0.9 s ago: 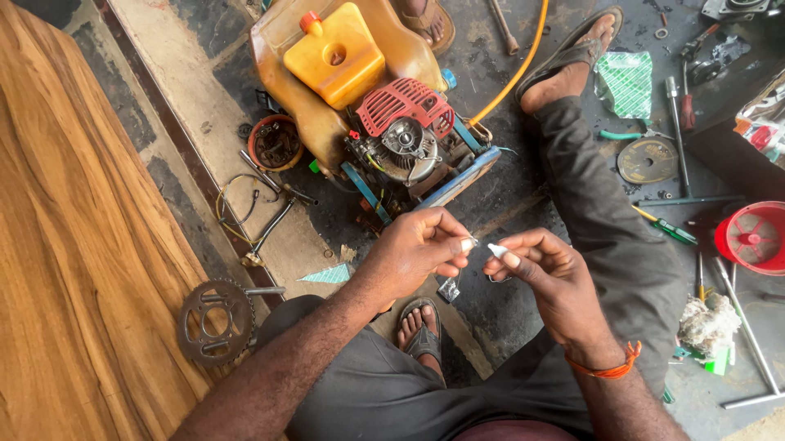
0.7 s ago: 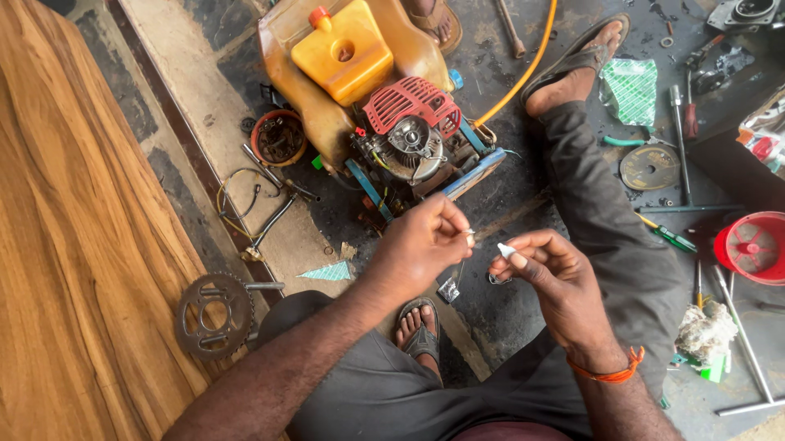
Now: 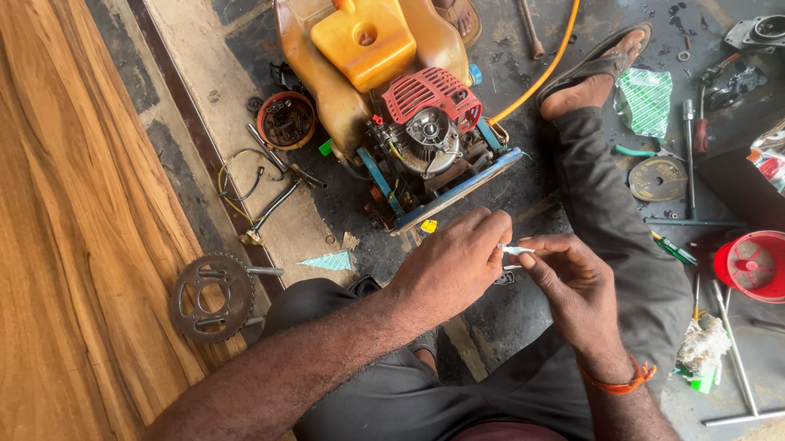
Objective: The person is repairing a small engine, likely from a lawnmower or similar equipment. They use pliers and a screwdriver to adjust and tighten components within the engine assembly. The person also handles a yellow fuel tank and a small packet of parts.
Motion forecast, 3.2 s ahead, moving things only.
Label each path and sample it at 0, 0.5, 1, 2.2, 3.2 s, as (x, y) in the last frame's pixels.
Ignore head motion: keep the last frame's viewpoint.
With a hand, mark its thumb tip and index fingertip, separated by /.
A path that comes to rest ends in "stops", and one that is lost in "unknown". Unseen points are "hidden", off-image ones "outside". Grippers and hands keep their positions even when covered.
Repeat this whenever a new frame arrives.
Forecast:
small white glue tube: (516, 250) (517, 250) (516, 250) (505, 257) (334, 254)
left hand: (501, 246)/(499, 238) (508, 256)/(504, 242) (501, 256)/(495, 244) (507, 255)/(499, 251) (326, 249)/(327, 247)
right hand: (528, 263)/(527, 247) (530, 261)/(528, 247) (529, 262)/(528, 248) (514, 264)/(511, 252) (633, 286)/(666, 236)

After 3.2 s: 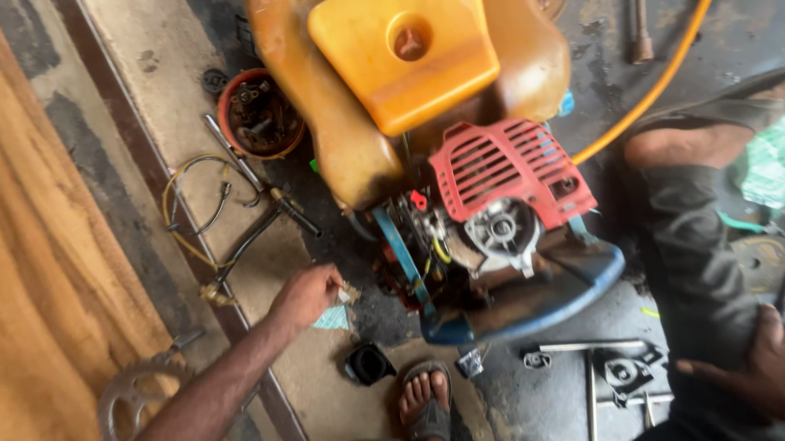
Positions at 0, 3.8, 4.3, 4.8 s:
right hand: (686, 370)/(736, 318) (707, 217)/(694, 199) (736, 257)/(737, 228) outside

